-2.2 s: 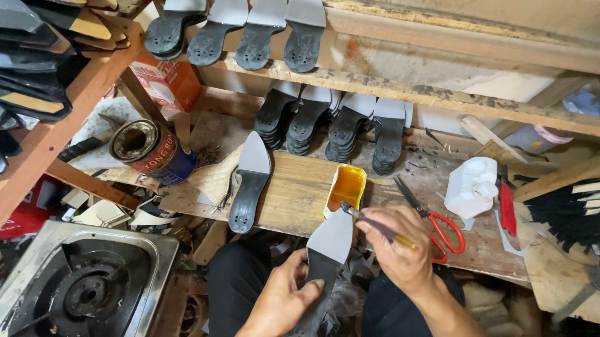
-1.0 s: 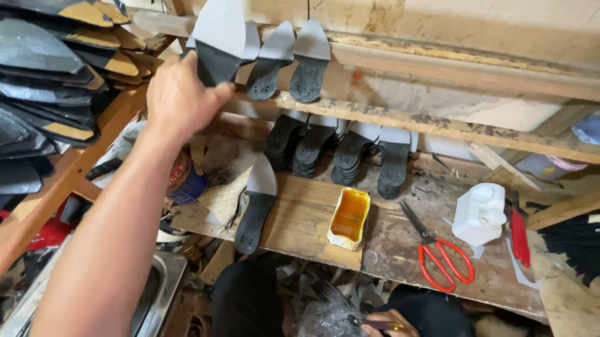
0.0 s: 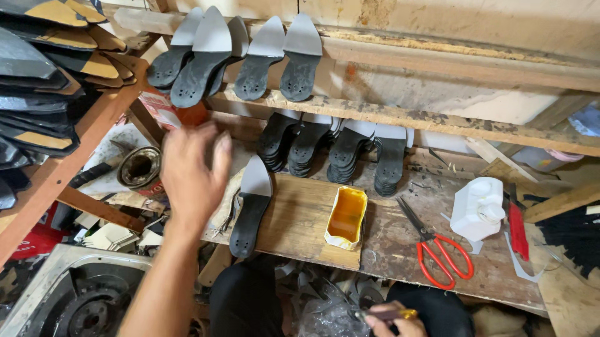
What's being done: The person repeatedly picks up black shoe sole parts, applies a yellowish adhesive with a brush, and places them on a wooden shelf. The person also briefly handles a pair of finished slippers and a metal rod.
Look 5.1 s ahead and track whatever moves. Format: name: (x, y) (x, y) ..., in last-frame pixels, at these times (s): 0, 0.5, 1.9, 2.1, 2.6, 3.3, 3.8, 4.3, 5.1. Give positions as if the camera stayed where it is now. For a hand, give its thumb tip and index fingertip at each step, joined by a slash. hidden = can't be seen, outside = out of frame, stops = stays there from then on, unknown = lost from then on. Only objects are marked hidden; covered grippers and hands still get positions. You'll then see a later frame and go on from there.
glue brush with purple and yellow handle: (386, 315) (359, 212) (345, 271) (351, 276) (381, 255) (384, 266) (359, 288) (376, 288) (374, 313)
black sole with grey toe: (251, 205) (253, 197) (326, 279) (323, 279) (335, 289) (332, 287) (329, 285) (317, 277) (238, 76)
left hand: (227, 144)/(213, 134) (258, 220)/(244, 204) (331, 296)/(328, 279) (326, 295)/(332, 273) (337, 304)/(340, 284) (335, 305)/(342, 284) (335, 306)/(342, 284) (320, 295)/(329, 278) (254, 110)/(210, 79)
right hand: (370, 313)/(373, 307) (351, 219)/(357, 216) (330, 275)/(335, 262) (343, 284)/(347, 271) (363, 252)/(369, 242) (364, 266)/(376, 262) (348, 290)/(352, 278) (362, 293)/(366, 279) (364, 321)/(367, 312)

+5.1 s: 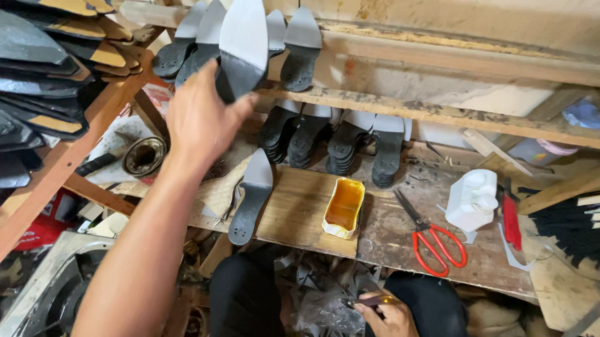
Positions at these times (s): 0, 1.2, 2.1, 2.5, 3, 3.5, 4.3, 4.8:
glue brush with purple and yellow handle: (370, 301) (399, 262) (358, 206) (381, 210) (344, 246) (382, 242) (387, 227) (385, 248)
black sole with grey toe: (240, 66) (253, 52) stops
black sole with grey toe: (253, 195) (256, 191) (269, 240) (295, 243) (326, 257) (318, 252) (331, 264) (333, 266)
left hand: (256, 99)/(213, 69) (268, 213)/(247, 196) (277, 258)/(274, 250) (298, 263)/(296, 246) (324, 283)/(319, 250) (317, 279)/(313, 247) (328, 292)/(324, 257) (329, 294)/(329, 260)
right hand: (361, 309)/(364, 300) (376, 267)/(381, 258) (352, 212)/(354, 209) (370, 219)/(369, 219) (329, 251)/(335, 238) (361, 250)/(362, 242) (363, 228)/(370, 221) (366, 249)/(372, 237)

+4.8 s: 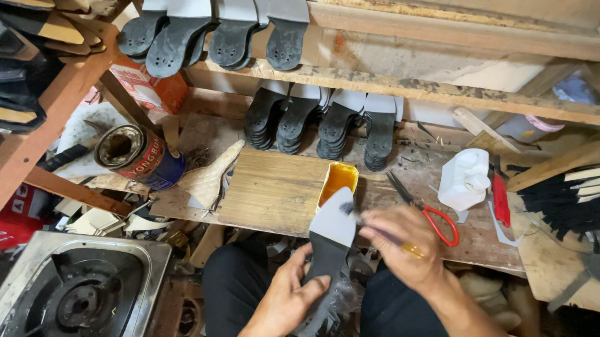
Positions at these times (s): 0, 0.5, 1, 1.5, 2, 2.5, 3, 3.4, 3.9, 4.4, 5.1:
glue brush with purple and yellow handle: (382, 234) (368, 240) (412, 223) (379, 262) (386, 258) (375, 282) (373, 278) (369, 279) (376, 281) (373, 281) hidden
black sole with grey toe: (329, 253) (331, 256) (334, 264) (324, 256) (321, 239) (290, 84) (279, 19) (284, 30) stops
stack of black soles with grey toes: (265, 112) (265, 112) (265, 112) (265, 112) (265, 112) (265, 112) (265, 112) (265, 112) (265, 112) (265, 112) (264, 125)
left hand: (326, 282)/(324, 248) (331, 286)/(327, 250) (330, 295)/(331, 256) (323, 282)/(320, 248) (321, 267)/(310, 233) (283, 105)/(262, 82) (273, 27)/(261, 22) (312, 59)/(287, 37) unknown
right hand: (363, 236)/(370, 224) (353, 242)/(357, 230) (385, 219)/(394, 206) (363, 261)/(369, 247) (366, 260)/(371, 247) (364, 281)/(367, 273) (362, 280)/(366, 273) (359, 283)/(362, 273) (364, 282)/(366, 274) (366, 284)/(367, 277) (355, 277)/(353, 271)

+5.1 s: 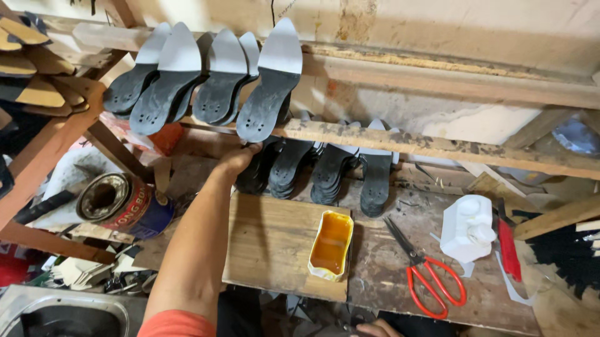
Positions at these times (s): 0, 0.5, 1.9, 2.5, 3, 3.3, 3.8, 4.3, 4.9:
stack of black soles with grey toes: (258, 167) (260, 165) (254, 231) (244, 228) (244, 235) (249, 224) (245, 234) (249, 227) (248, 222)
left hand: (264, 139)/(256, 143) (270, 138)/(256, 135) (233, 229)/(236, 220) (234, 247)/(216, 222) (205, 249)/(187, 229) (249, 257)/(233, 231) (168, 242)/(143, 223) (244, 258)/(227, 234) (247, 257)/(231, 233)

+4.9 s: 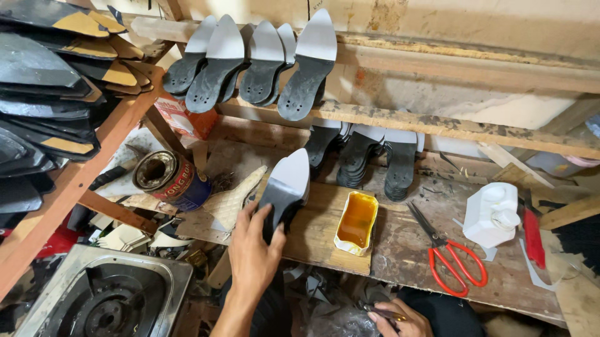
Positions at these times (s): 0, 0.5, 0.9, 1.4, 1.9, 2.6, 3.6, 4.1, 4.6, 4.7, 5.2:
glue brush with purple and yellow handle: (384, 314) (384, 314) (383, 313) (382, 311) (379, 312) (377, 313) (344, 60) (377, 68) (375, 71) (372, 69) (353, 59)
black sole with grey toe: (218, 66) (218, 66) (221, 57) (219, 51) (225, 66) (221, 63) stops
black sole with grey toe: (310, 66) (310, 66) (310, 66) (310, 66) (310, 66) (311, 66) (252, 64) (251, 61) (250, 60) (250, 60) (307, 55)
black sole with grey toe: hidden hidden hidden hidden hidden hidden (313, 61) (329, 40) (329, 40) (326, 41) hidden
left hand: (281, 229)/(267, 206) (238, 160)/(234, 150) (202, 103)/(208, 113) (210, 124)/(219, 126) (203, 124)/(208, 129) (290, 104)/(297, 121) (248, 124)/(261, 131) (251, 129)/(263, 135) (251, 129)/(264, 137) (252, 129)/(265, 136) (297, 93)/(301, 108)
right hand: (373, 315)/(380, 307) (372, 314)/(380, 307) (371, 312)/(377, 306) (370, 311)/(376, 307) (369, 311)/(375, 306) (367, 313)/(373, 304) (324, 87)/(344, 42) (338, 96)/(370, 47) (337, 97)/(367, 49) (334, 95)/(364, 47) (330, 74)/(349, 41)

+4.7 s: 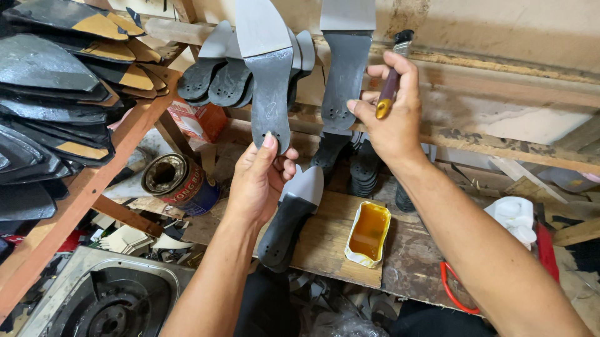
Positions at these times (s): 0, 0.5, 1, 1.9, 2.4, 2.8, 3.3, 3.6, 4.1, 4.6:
glue brush with purple and yellow handle: (392, 80) (370, 68) (434, 180) (408, 326) (400, 336) outside stops
black sole with grey toe: (268, 67) (325, 63) (329, 61) (332, 68) stops
small bunch of black soles with grey toes: hidden hidden hidden hidden (223, 212) (294, 209) (216, 198) (231, 201) (250, 192) (224, 202)
left hand: (269, 137)/(281, 144) (315, 101)/(319, 116) (319, 91)/(322, 114) (285, 240)/(265, 208) (229, 245)/(209, 225) (292, 249)/(262, 208) (225, 236)/(200, 214) (237, 235)/(210, 214) (249, 218)/(223, 199) (210, 210)/(194, 201)
right hand: (352, 104)/(385, 57) (346, 82)/(367, 49) (406, 183)/(422, 157) (396, 331)/(401, 316) outside/(390, 324) outside/(379, 325) stops

